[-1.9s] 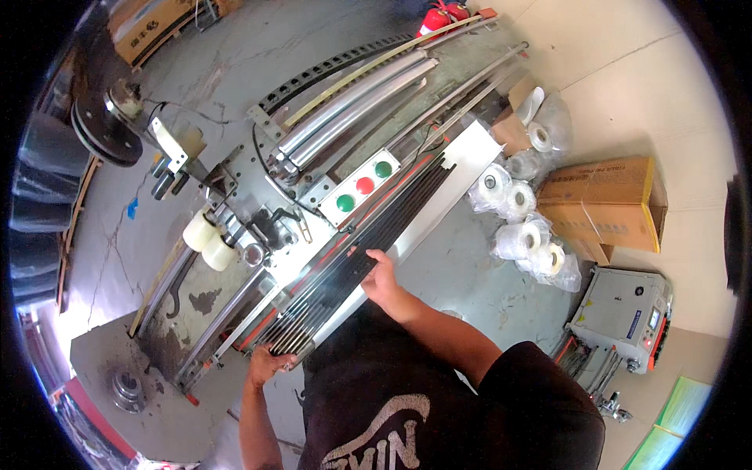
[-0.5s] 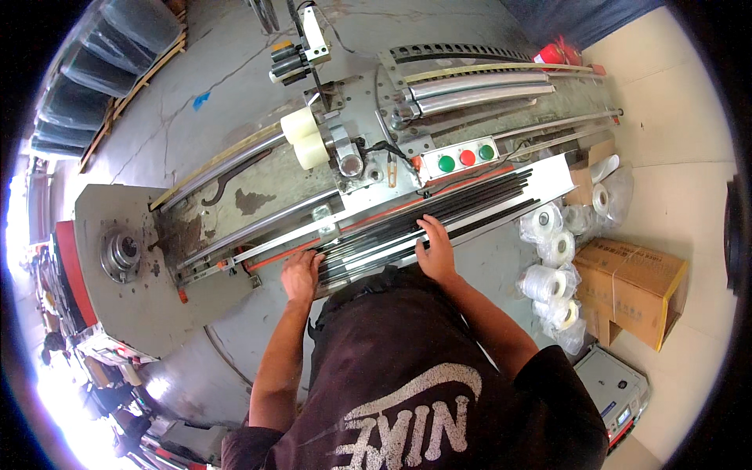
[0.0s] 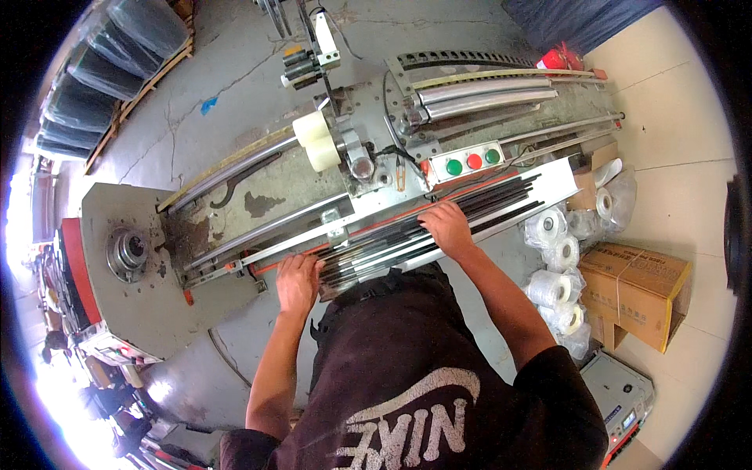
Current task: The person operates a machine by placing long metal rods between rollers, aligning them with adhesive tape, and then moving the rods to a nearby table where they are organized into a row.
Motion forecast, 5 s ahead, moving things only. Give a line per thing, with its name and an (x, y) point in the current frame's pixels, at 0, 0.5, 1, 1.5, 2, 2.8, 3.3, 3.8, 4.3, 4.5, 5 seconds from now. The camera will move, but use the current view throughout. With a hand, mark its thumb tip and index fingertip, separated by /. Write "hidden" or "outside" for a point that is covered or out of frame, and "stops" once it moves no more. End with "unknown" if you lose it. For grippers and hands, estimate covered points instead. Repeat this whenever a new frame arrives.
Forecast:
long black rod with metal tip: (421, 215) (405, 141) (390, 115) (387, 113) (376, 119) (385, 126) (380, 127) (380, 140) (384, 143) (386, 146) (384, 137)
thin strip of clear tape: hidden hidden hidden hidden hidden hidden hidden (300, 124) (312, 128) (311, 121) (310, 101)
left hand: (321, 264)/(315, 258) (300, 194)/(294, 190) (299, 165)/(295, 162) (291, 155)/(288, 147) (294, 157)/(289, 152) (302, 165)/(296, 157) (308, 112)/(302, 111) (297, 141)/(301, 144) (319, 195)/(322, 198) (318, 193)/(319, 195) (316, 149)/(314, 157)
right hand: (423, 225)/(421, 218) (413, 149)/(403, 135) (404, 121)/(395, 108) (393, 123)/(384, 106) (341, 142)/(348, 134) (353, 148)/(350, 138) (353, 144)/(349, 135) (359, 159)/(351, 147) (361, 167)/(353, 153) (362, 170)/(354, 157) (356, 160)/(348, 150)

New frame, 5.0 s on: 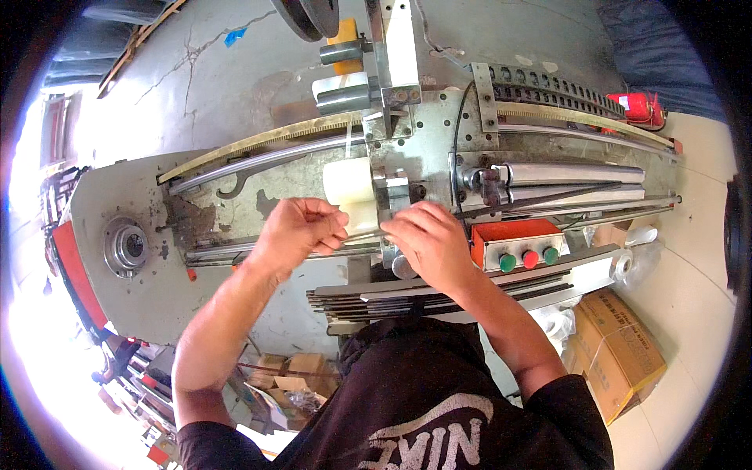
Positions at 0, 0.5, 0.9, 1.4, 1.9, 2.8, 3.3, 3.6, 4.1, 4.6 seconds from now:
long black rod with metal tip: (439, 220) (436, 209) (442, 210) (438, 216) (438, 213) (442, 201) stops
left hand: (347, 217)/(343, 223) (342, 236)/(330, 219) (325, 244)/(317, 217) (343, 195)/(342, 166) (337, 194)/(333, 189) (336, 222)/(325, 169) (331, 223)/(320, 225) (332, 232)/(332, 235) (330, 227)/(321, 223) (296, 232)/(291, 226)
right hand: (394, 240)/(388, 226) (383, 227)/(380, 212) (384, 228)/(382, 214) (388, 234)/(385, 221) (387, 233)/(385, 220) (383, 219)/(381, 205) (385, 221)/(382, 205) (380, 227)/(376, 215) (383, 226)/(387, 204) (386, 219)/(391, 207)

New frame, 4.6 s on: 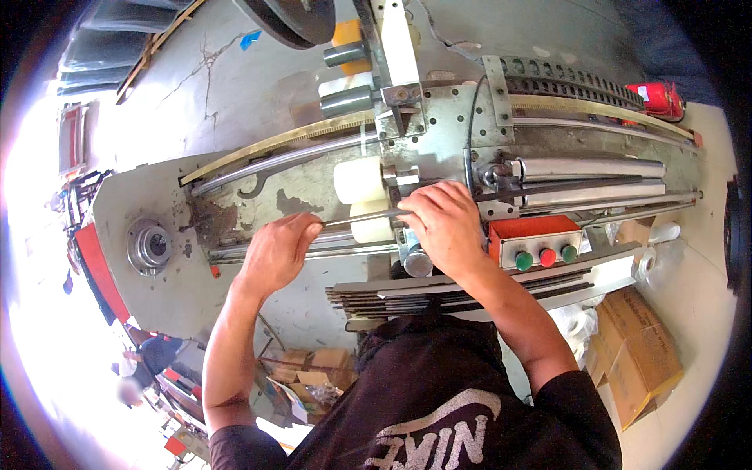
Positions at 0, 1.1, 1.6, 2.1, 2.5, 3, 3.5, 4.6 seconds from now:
long black rod with metal tip: (456, 202) (461, 180) (449, 178) (439, 179) (438, 188) (425, 185) (384, 188) (380, 193)
left hand: (316, 230)/(311, 224) (377, 232)/(375, 190) (384, 224)/(378, 183) (381, 224)/(376, 184) (376, 229)/(371, 190) (321, 243)/(315, 206) (286, 247)/(272, 215) (279, 236)/(285, 205)
right hand: (403, 217)/(407, 205) (524, 250)/(548, 225) (527, 263)/(544, 238) (432, 320)/(422, 302) (437, 308)/(428, 292) (431, 324)/(421, 307) (426, 288)/(430, 259) (451, 203)/(478, 156)

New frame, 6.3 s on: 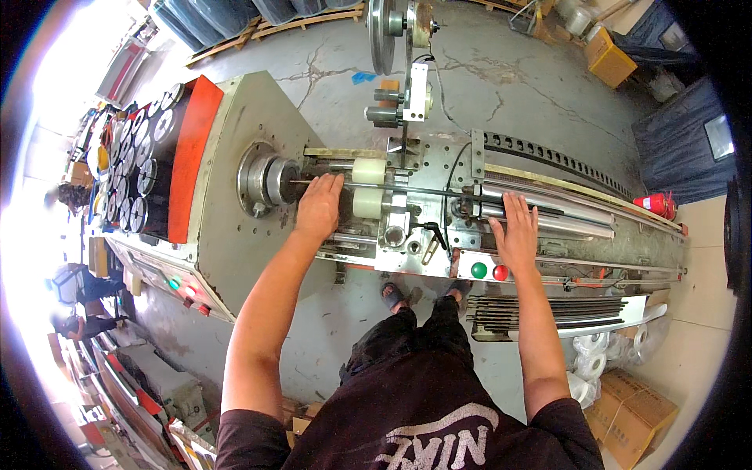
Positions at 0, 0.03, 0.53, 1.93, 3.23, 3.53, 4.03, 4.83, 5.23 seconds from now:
long black rod with metal tip: (425, 192) (425, 191) (420, 190) (393, 188) (381, 186) (378, 188) (378, 188) (368, 187) (381, 187)
left hand: (330, 207)/(339, 177) (332, 208)/(340, 176) (325, 206)/(334, 175) (315, 197)/(324, 175) (356, 199)/(364, 181) (313, 202)/(316, 178) (344, 205)/(347, 186) (340, 194)/(345, 186) (305, 199)/(306, 182)
right hand: (494, 219)/(507, 194) (494, 220)/(507, 194) (489, 219)/(503, 194) (419, 208)/(438, 186) (435, 208)/(446, 187) (437, 208)/(447, 189) (438, 208)/(452, 188) (454, 209)/(464, 189) (451, 207)/(461, 188)

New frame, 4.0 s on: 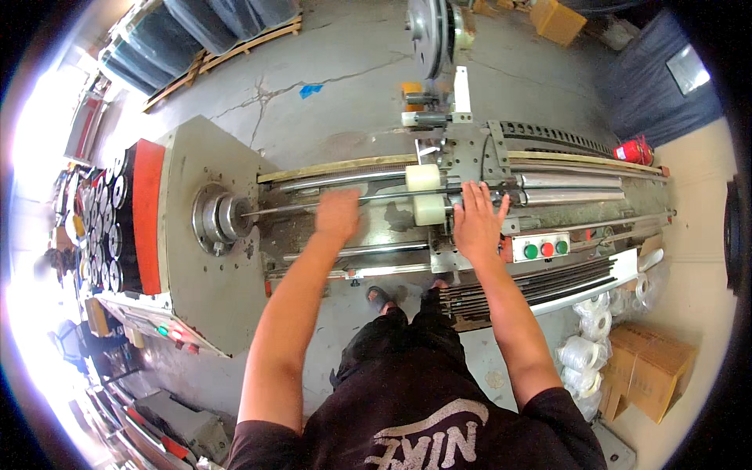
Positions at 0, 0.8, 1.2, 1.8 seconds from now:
long black rod with metal tip: (390, 196) (379, 197) (393, 195) (411, 195)
left hand: (354, 220)/(354, 199) (349, 210)/(353, 201) (310, 221)/(307, 203) (405, 211)/(403, 196)

